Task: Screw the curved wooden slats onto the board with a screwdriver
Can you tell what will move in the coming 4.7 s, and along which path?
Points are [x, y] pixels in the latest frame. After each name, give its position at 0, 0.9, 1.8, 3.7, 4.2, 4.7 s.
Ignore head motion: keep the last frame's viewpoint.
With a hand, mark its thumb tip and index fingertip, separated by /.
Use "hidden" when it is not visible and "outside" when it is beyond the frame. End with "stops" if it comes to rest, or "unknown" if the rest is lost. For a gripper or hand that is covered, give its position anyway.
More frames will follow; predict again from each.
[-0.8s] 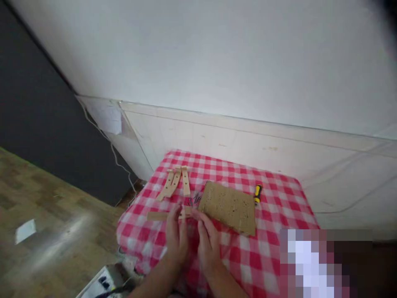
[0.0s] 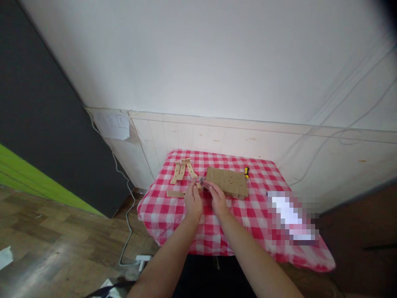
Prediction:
curved wooden slat: [183, 195] [182, 193] [182, 195] [215, 169] [214, 172] [217, 176]
left hand: [195, 186]/[197, 180] [189, 190]/[191, 181] [187, 187]/[197, 181] [209, 170]/[212, 169] [208, 171]/[211, 169] [207, 178]/[211, 177]
right hand: [210, 187]/[205, 182] [205, 191]/[200, 186] [201, 194]/[196, 178] [216, 171]/[211, 169] [222, 177]/[218, 173] [230, 185]/[228, 182]

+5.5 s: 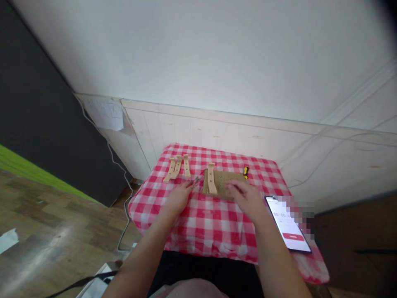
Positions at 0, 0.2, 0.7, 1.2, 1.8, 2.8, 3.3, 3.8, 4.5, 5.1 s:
yellow and black screwdriver: [246, 173] [246, 173] [244, 173] [251, 171] [231, 165] [225, 168] stops
small metal screw: hidden hidden [196, 178] [208, 169] hidden hidden hidden hidden hidden hidden
left hand: [187, 192]/[196, 185] [188, 191]/[195, 185] [197, 179]/[198, 178] [209, 171]/[212, 170] [210, 171]/[213, 170] [209, 176]/[211, 174] [210, 173]/[215, 170] [210, 175]/[215, 173] [212, 175]/[216, 173] [212, 176]/[213, 176]
right hand: [228, 187]/[223, 185] [246, 175]/[241, 171] [244, 174]/[247, 174] [249, 175]/[251, 176] [228, 170]/[228, 166] [223, 172]/[223, 170] stops

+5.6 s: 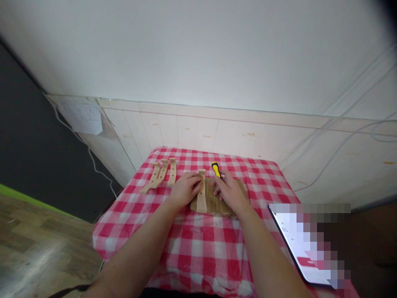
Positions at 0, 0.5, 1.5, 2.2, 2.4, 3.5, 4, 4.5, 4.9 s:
yellow and black screwdriver: [217, 172] [217, 169] [208, 153] [205, 162] [206, 160] [204, 166] stops
right hand: [215, 176]/[215, 174] [216, 176]/[216, 169] [205, 161]/[205, 153] [204, 169]/[203, 162] [205, 168]/[205, 160] [200, 159]/[205, 164] [204, 158]/[196, 155] [200, 155]/[208, 160] [202, 154]/[201, 157]

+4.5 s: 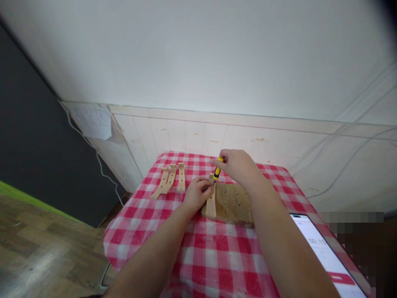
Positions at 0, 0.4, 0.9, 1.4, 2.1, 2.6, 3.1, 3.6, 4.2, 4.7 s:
right hand: [212, 160]/[219, 165] [214, 159]/[212, 163] [213, 163]/[208, 159] [211, 160]/[215, 164] [220, 162]/[215, 161] [219, 162]/[217, 162] [216, 162]/[208, 158] [213, 162]/[206, 158] [215, 163]/[211, 164] [212, 164]/[214, 164]

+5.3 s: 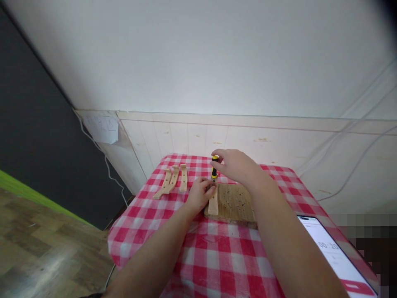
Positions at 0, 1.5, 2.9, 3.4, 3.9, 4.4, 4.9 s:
right hand: [212, 161]/[212, 161] [216, 161]/[217, 163] [214, 163]/[216, 167] [217, 162]/[215, 163] [218, 162]/[218, 164] [219, 165]/[221, 167] [218, 164]/[222, 166]

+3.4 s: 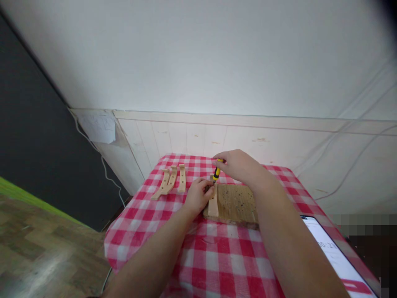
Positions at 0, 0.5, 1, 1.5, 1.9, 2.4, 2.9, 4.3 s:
right hand: [216, 162]/[215, 163] [217, 162]/[217, 164] [218, 166]/[221, 167] [217, 164]/[222, 166] [215, 163]/[224, 168] [217, 165]/[216, 164] [213, 164]/[211, 163] [216, 170]/[222, 172]

